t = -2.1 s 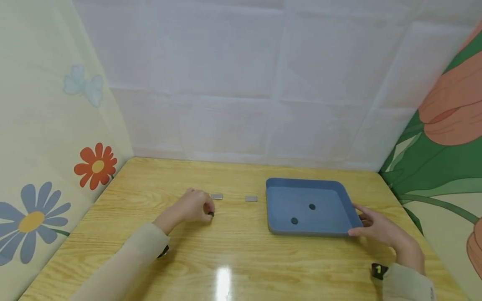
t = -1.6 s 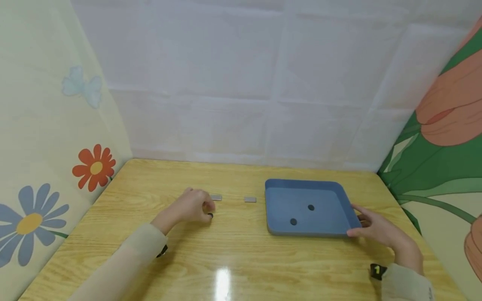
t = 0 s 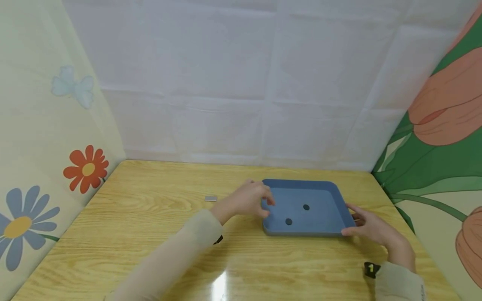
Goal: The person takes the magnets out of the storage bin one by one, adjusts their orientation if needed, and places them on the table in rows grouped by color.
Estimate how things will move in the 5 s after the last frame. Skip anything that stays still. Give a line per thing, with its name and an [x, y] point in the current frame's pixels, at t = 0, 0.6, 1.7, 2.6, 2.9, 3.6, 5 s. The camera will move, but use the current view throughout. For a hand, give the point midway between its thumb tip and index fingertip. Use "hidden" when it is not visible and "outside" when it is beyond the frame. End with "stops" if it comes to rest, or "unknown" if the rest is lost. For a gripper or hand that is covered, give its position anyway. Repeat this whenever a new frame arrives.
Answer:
round black magnet: [288, 222] [288, 222] [289, 221] [290, 217] [290, 211] [282, 204] [243, 195]
left hand: [264, 211] [279, 217] [283, 223] [283, 217] [283, 213] [275, 207] [236, 197]

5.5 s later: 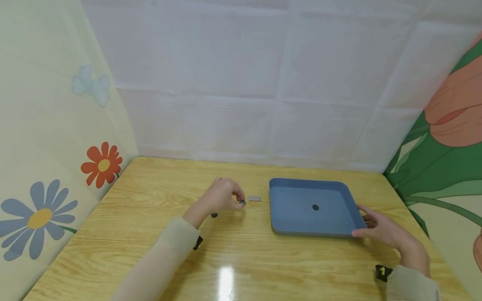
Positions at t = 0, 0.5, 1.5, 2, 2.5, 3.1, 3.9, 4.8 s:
round black magnet: [242, 202] [239, 211] [237, 215] stops
left hand: [236, 205] [232, 215] [233, 210] [251, 203] [276, 200] [293, 203] [305, 204] [309, 207]

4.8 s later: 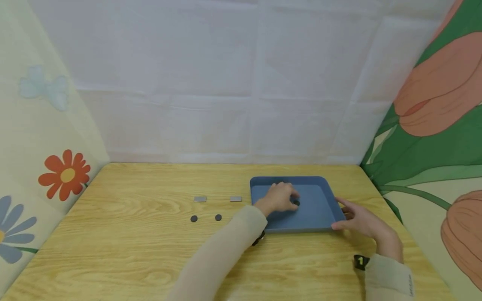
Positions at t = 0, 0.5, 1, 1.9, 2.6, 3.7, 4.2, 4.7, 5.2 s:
round black magnet: [296, 203] [298, 204] [295, 203] [282, 191] [256, 189] [243, 214] stops
left hand: [291, 203] [292, 206] [290, 205] [277, 193] [251, 191] [237, 216] [237, 216] [228, 201] [217, 198]

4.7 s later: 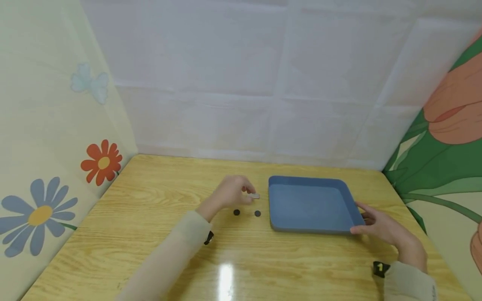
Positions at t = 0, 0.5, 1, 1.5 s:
left hand: [246, 197] [235, 194] [214, 191] [206, 192]

